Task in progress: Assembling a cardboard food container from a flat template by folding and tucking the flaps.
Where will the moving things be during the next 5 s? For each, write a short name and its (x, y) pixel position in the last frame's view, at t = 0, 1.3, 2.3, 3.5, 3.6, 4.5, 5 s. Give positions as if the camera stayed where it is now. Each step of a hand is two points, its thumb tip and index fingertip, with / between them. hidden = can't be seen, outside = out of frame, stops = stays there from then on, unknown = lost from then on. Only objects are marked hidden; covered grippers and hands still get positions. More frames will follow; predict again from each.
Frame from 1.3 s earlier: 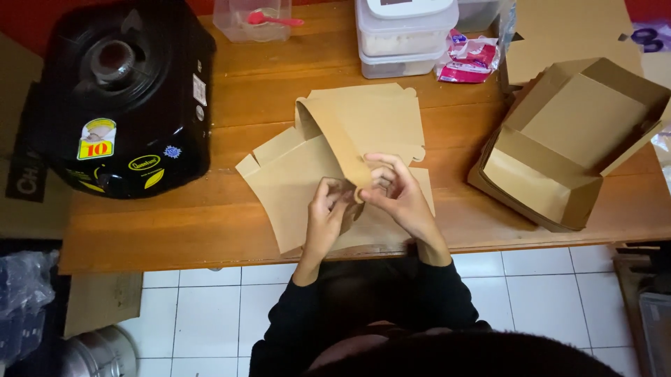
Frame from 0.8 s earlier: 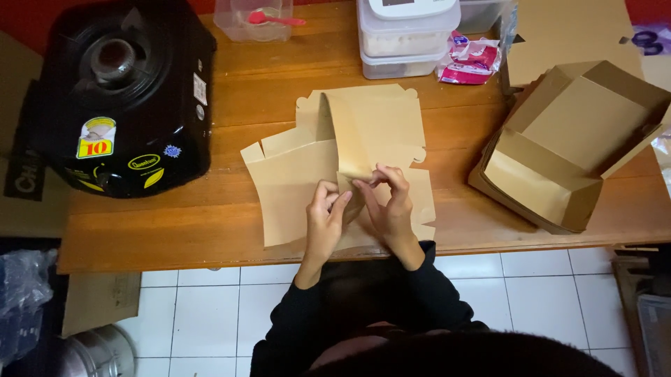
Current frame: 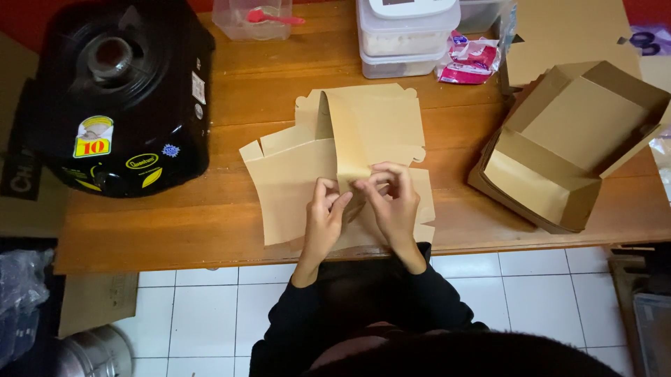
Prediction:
brown cardboard food box: (320, 168) (323, 153) (334, 142) (333, 143) (332, 141) (315, 143) (338, 121)
left hand: (346, 194)/(337, 194) (325, 192)/(314, 173) (334, 186)/(308, 159) (323, 220)/(318, 213) (331, 215)/(326, 211) (352, 185)/(347, 189) (359, 184)/(351, 186)
right hand: (357, 180)/(376, 167) (358, 207)/(362, 199) (355, 190)/(363, 187) (365, 199)/(370, 202) (366, 197)/(370, 199) (373, 188)/(375, 187) (363, 190)/(370, 192)

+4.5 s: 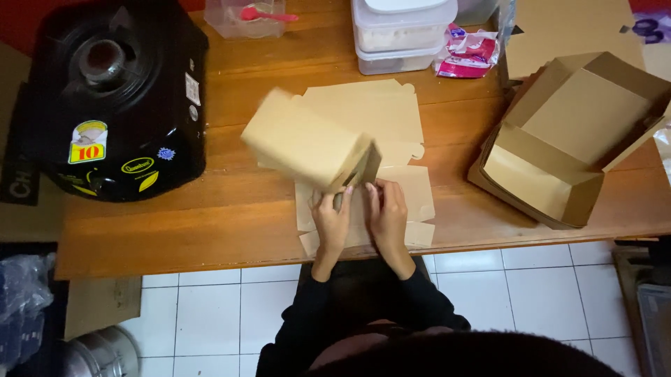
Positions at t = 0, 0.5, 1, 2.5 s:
brown cardboard food box: (311, 141) (334, 119) stops
right hand: (371, 186)/(373, 186) (361, 188)/(368, 190) (358, 193)/(365, 197) (352, 194)/(352, 194)

